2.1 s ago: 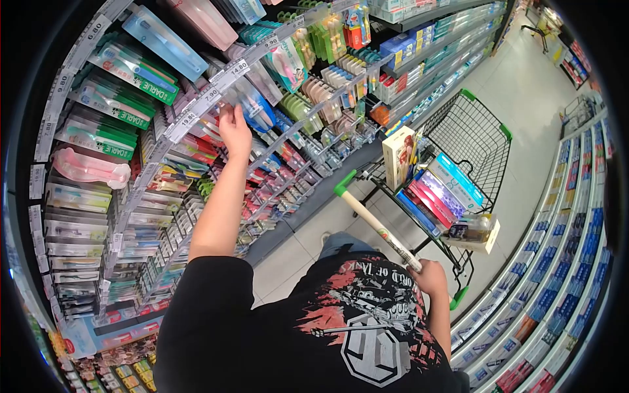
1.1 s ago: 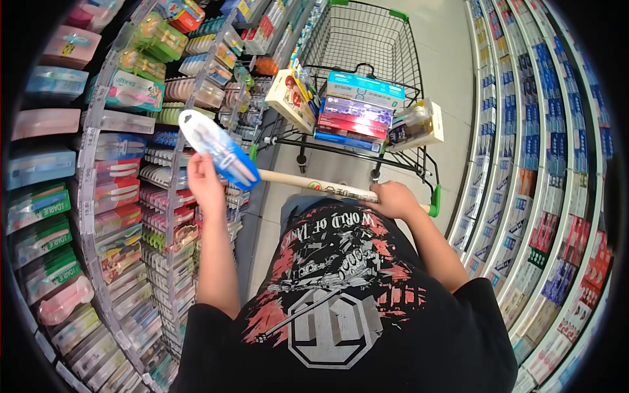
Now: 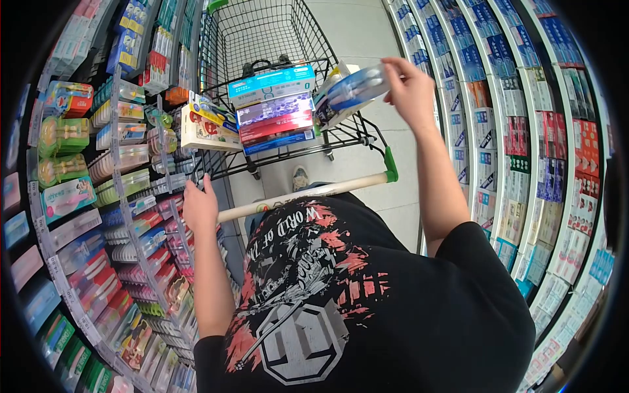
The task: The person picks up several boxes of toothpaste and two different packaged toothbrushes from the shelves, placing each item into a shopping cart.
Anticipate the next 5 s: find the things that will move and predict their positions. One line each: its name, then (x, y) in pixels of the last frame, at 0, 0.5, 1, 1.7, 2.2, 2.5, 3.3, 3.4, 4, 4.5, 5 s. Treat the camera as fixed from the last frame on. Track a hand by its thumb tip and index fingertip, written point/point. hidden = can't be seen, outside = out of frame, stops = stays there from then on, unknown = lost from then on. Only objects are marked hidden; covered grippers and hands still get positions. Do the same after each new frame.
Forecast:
shopping cart with green corners: (273, 79) (270, 79) (270, 80) (242, 86) (244, 69) (243, 55) (236, 31) (232, 27) (216, 12) (213, 3) outside
blue and white toothbrush pack: (354, 89) (329, 95) (332, 93) (321, 23) stops
left hand: (206, 176)/(192, 187) (205, 174)/(193, 186) (204, 175)/(193, 187) (207, 173)/(196, 184) (207, 155)/(198, 168) (205, 139)/(195, 152) (197, 106)/(187, 119) (195, 101)/(185, 114) (181, 78)/(174, 88) stops
right hand: (388, 68)/(383, 64) (343, 85)/(343, 79) (352, 84)/(352, 75) (293, 180)/(308, 182) (289, 163)/(309, 163) (286, 165)/(308, 152) (283, 122)/(290, 115) (279, 117)/(286, 112) (266, 94)/(281, 86) (257, 91)/(274, 82) (265, 94)/(276, 87)

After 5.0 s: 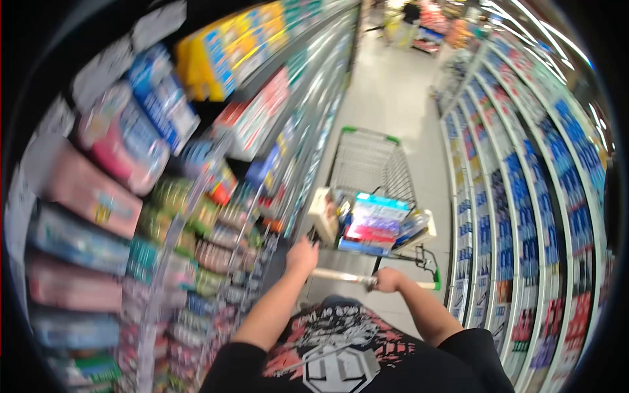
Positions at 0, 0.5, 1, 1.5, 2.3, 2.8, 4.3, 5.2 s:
green children's toothbrush pack: (192, 206) (192, 206) (192, 206) (192, 206) (205, 204) (239, 211) (397, 224) (416, 225)
left hand: (318, 244)/(304, 243) (317, 247)/(301, 245) (275, 250)/(273, 249) (210, 240)/(190, 235) (195, 206)/(195, 202) (221, 211)/(220, 203) (332, 267)/(321, 273) (335, 257)/(325, 264)
right hand: (370, 290)/(376, 286) (369, 292)/(374, 288) (368, 291)/(373, 287) (368, 290)/(377, 284) (364, 291)/(370, 288) (364, 293)/(371, 290) (417, 223)/(416, 224) (441, 227)/(438, 227)

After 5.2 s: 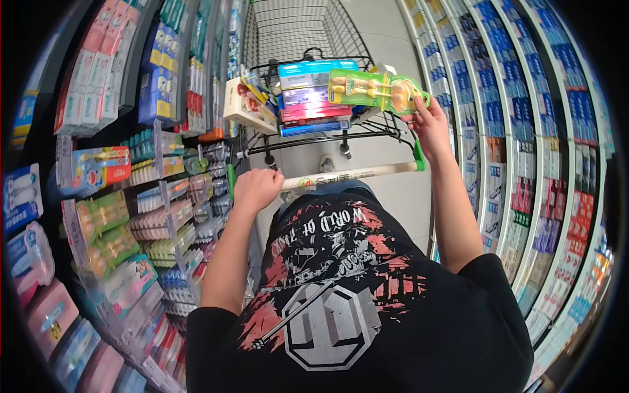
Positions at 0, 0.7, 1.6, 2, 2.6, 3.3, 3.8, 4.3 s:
shopping cart with green corners: (310, 67) (297, 73) (301, 66) (313, 49) (332, 25) outside outside outside
green children's toothbrush pack: (377, 92) (265, 109) (265, 98) stops
left hand: (280, 173)/(273, 184) (279, 174)/(271, 185) (277, 169)/(271, 181) (287, 159)/(279, 170) (298, 126)/(287, 137) (296, 78)/(287, 86) (296, 40)/(288, 49) (297, 6)/(288, 17)
right hand: (417, 98)/(411, 96) (264, 119)/(253, 120) (340, 175)/(345, 157) (380, 163)/(381, 160) (388, 136)/(385, 133) (387, 93)/(388, 91) (381, 56)/(380, 56) (375, 20)/(374, 21)

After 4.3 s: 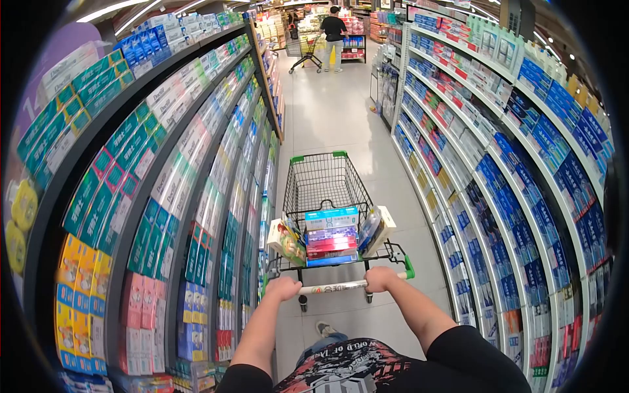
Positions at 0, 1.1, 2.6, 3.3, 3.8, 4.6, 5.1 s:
shopping cart with green corners: (328, 208) (327, 150) (324, 111) (317, 99) (314, 93) (312, 82) (310, 81)
left hand: (299, 285)/(294, 290) (303, 205)/(295, 214) (305, 147)/(301, 154) (306, 128)/(301, 137) (303, 119)/(299, 127) (302, 105)/(299, 113) (299, 103)/(296, 111)
right hand: (371, 289)/(371, 286) (363, 207)/(365, 208) (356, 150)/(359, 152) (351, 131)/(353, 133) (345, 121)/(347, 122) (340, 104)/(341, 105) (338, 103)/(339, 104)

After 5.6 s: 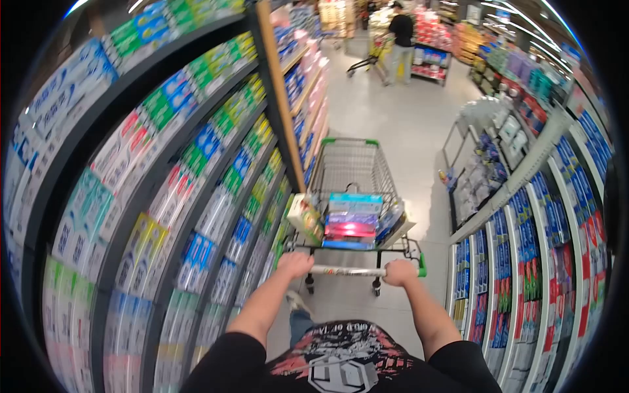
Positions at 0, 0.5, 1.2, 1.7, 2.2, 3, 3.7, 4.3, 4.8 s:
shopping cart with green corners: (354, 195) (349, 200) (353, 196) (353, 196) (353, 197) (353, 197) (356, 209) (354, 223) (354, 223)
white and red Sensodyne toothpaste box: hidden (178, 192) (178, 192) (178, 190) (178, 189) (202, 191) (330, 283) (359, 297) (354, 240)
left hand: (310, 257)/(305, 263) (250, 213)/(244, 199) (171, 199)/(156, 182) (168, 201)/(156, 186) (169, 201)/(159, 196) (197, 211)/(187, 190) (319, 298)/(314, 278) (342, 308)/(347, 285) (324, 288)/(313, 275)

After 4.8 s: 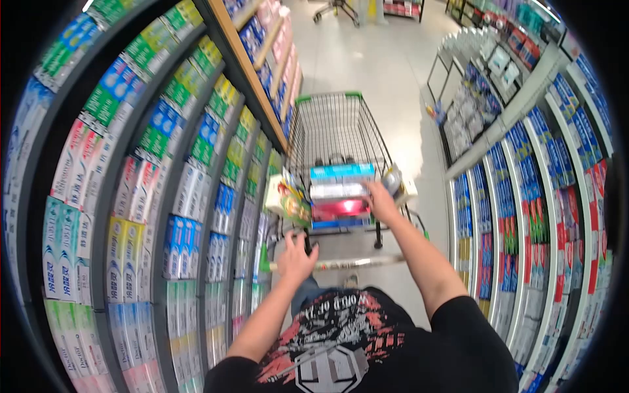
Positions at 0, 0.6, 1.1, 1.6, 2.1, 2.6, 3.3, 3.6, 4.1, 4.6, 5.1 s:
white and red Sensodyne toothpaste box: (340, 190) (340, 194) (340, 203) (336, 204) (336, 210) (335, 242) (335, 275) (326, 274) (329, 268) (321, 275) (278, 241)
left hand: (316, 248)/(302, 236) (325, 267)/(307, 247) (317, 205)/(302, 199) (319, 210)/(304, 202) (322, 213)/(313, 208) (301, 237)/(307, 228) (280, 272)/(302, 266) (268, 268)/(294, 264) (279, 277)/(298, 269) (302, 288)/(299, 264) (264, 262)/(259, 242)
right hand: (364, 196)/(363, 184) (362, 195)/(374, 176) (359, 203)/(376, 183) (357, 209)/(370, 187) (366, 219)/(363, 203) (359, 250)/(359, 234) (367, 276)/(359, 257) (368, 284)/(352, 261) (368, 258)/(353, 245) (347, 273)/(340, 253) (343, 265)/(341, 238)

